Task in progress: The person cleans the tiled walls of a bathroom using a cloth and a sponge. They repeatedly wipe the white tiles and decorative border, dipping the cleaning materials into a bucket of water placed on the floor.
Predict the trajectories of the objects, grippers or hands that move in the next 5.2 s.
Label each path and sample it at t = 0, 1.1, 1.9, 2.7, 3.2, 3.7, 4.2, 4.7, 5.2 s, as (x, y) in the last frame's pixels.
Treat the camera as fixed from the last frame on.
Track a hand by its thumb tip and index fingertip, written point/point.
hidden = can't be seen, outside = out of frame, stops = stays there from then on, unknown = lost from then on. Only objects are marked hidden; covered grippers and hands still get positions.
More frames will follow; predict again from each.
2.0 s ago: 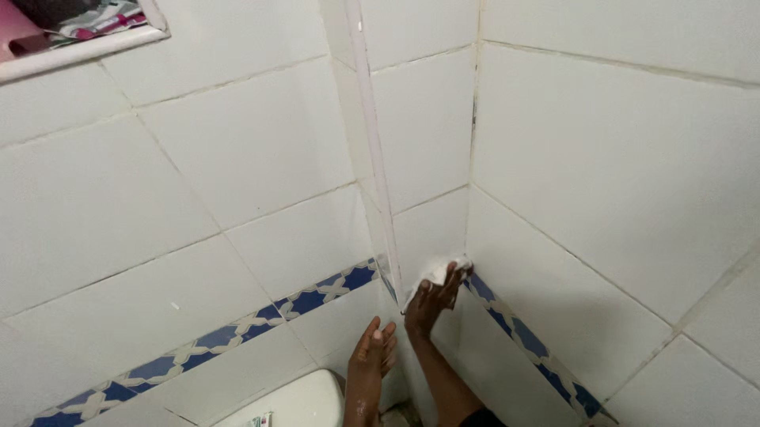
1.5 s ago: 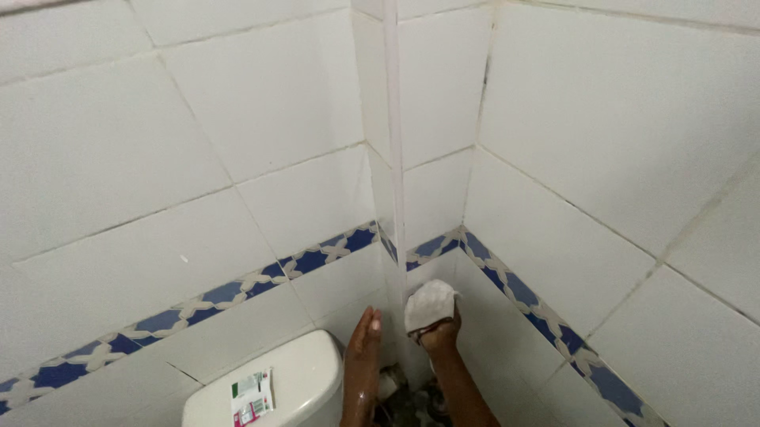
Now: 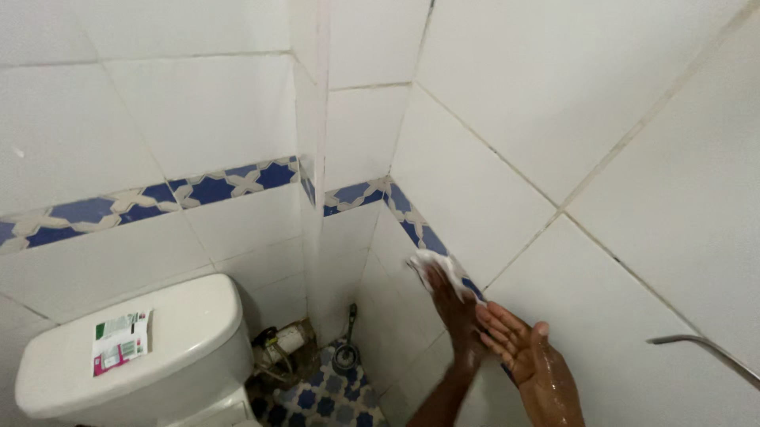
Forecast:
brown and white checkered cloth: (436, 269) (560, 124) (554, 199) outside outside outside outside outside outside
left hand: (483, 248)/(449, 221) (610, 177)/(567, 104) (590, 262)/(558, 196) outside outside outside outside outside outside
right hand: (549, 320)/(496, 311) outside/(563, 380) (627, 410)/(570, 362) outside outside outside outside outside outside

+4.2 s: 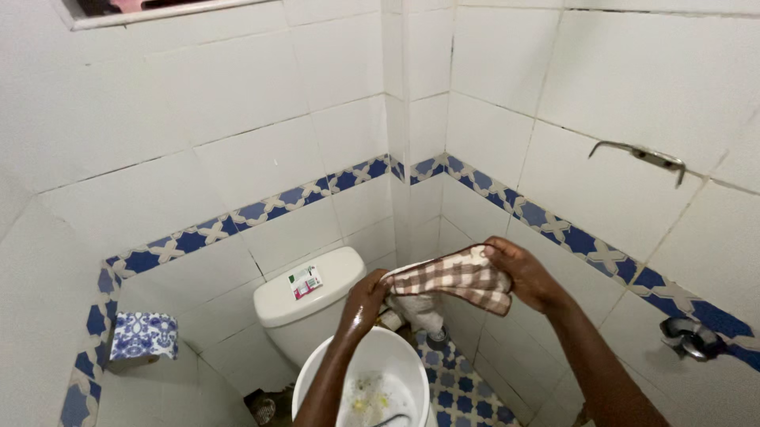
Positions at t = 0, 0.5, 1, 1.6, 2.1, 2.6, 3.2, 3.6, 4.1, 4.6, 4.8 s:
brown and white checkered cloth: (449, 283) (463, 309) (489, 296) (476, 312) (469, 321) (469, 305) (571, 306) (614, 271) (706, 268) (715, 154) (717, 161)
left hand: (389, 280)/(393, 281) (434, 309)/(436, 310) (402, 302)/(408, 299) (421, 287)/(432, 279) (426, 285)/(457, 277) (421, 277)/(410, 254) (498, 282)/(496, 284) (621, 267)/(614, 259) (715, 272)/(725, 260) (621, 210)/(618, 210) (594, 189)/(591, 186)
right hand: (487, 250)/(478, 260) (486, 286)/(476, 289) (583, 275)/(589, 258) (561, 304)/(521, 313) (494, 319)/(471, 320) (518, 306)/(514, 287) (663, 293)/(665, 297) (644, 275)/(626, 272) (710, 280)/(719, 269) (667, 161)/(656, 142) (692, 178)/(676, 154)

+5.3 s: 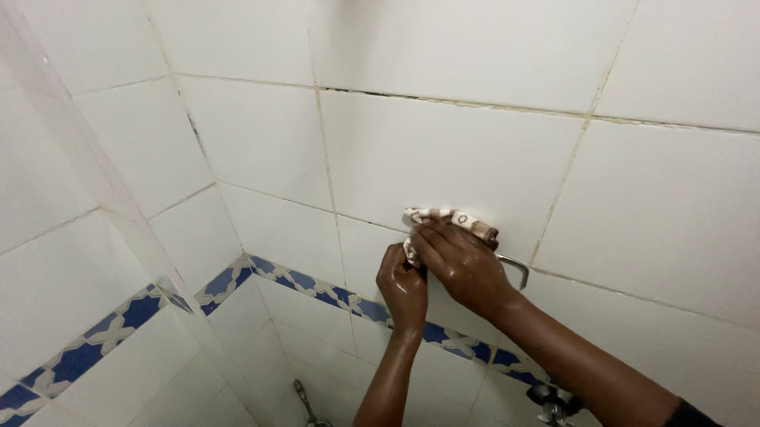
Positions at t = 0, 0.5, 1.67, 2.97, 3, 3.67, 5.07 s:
brown and white checkered cloth: (449, 230) (461, 242) (692, 155) (628, 367) (653, 358) (534, 373) (313, 206)
left hand: (417, 253)/(421, 249) (418, 249)/(419, 242) (426, 249)/(423, 250) (467, 366)/(448, 342) (461, 366)/(443, 344) (523, 359)/(507, 337) (327, 207)/(296, 203)
right hand: (437, 255)/(423, 238) (459, 261)/(444, 246) (670, 155)/(656, 128) (631, 379)/(603, 358) (641, 373)/(617, 350) (554, 365)/(546, 341) (492, 340)/(483, 340)

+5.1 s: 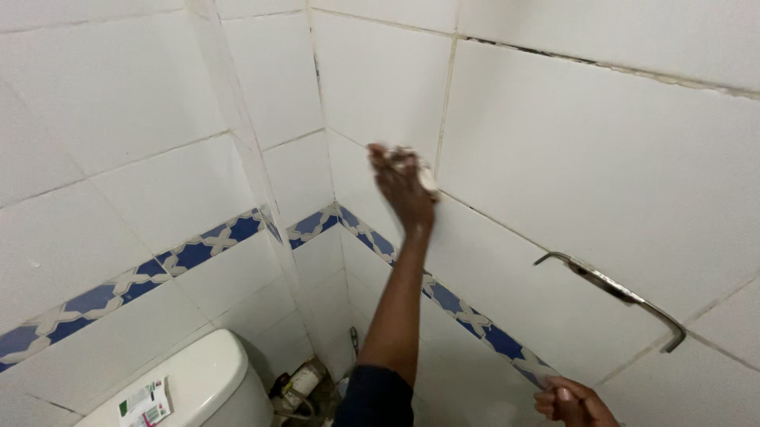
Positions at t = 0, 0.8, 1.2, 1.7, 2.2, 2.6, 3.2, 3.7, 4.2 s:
brown and white checkered cloth: (406, 170) (459, 286) (477, 399) outside outside outside (484, 388) (437, 328) (399, 285)
left hand: (421, 176)/(388, 162) (464, 279)/(430, 261) (440, 373)/(459, 352) outside outside outside (342, 395)/(340, 357) (340, 377)/(340, 348) (344, 361)/(340, 330)
right hand: (565, 385)/(552, 379) (527, 350)/(509, 347) (522, 399)/(504, 393) outside outside outside (448, 388)/(483, 368) (414, 334)/(408, 309) (384, 302)/(378, 275)

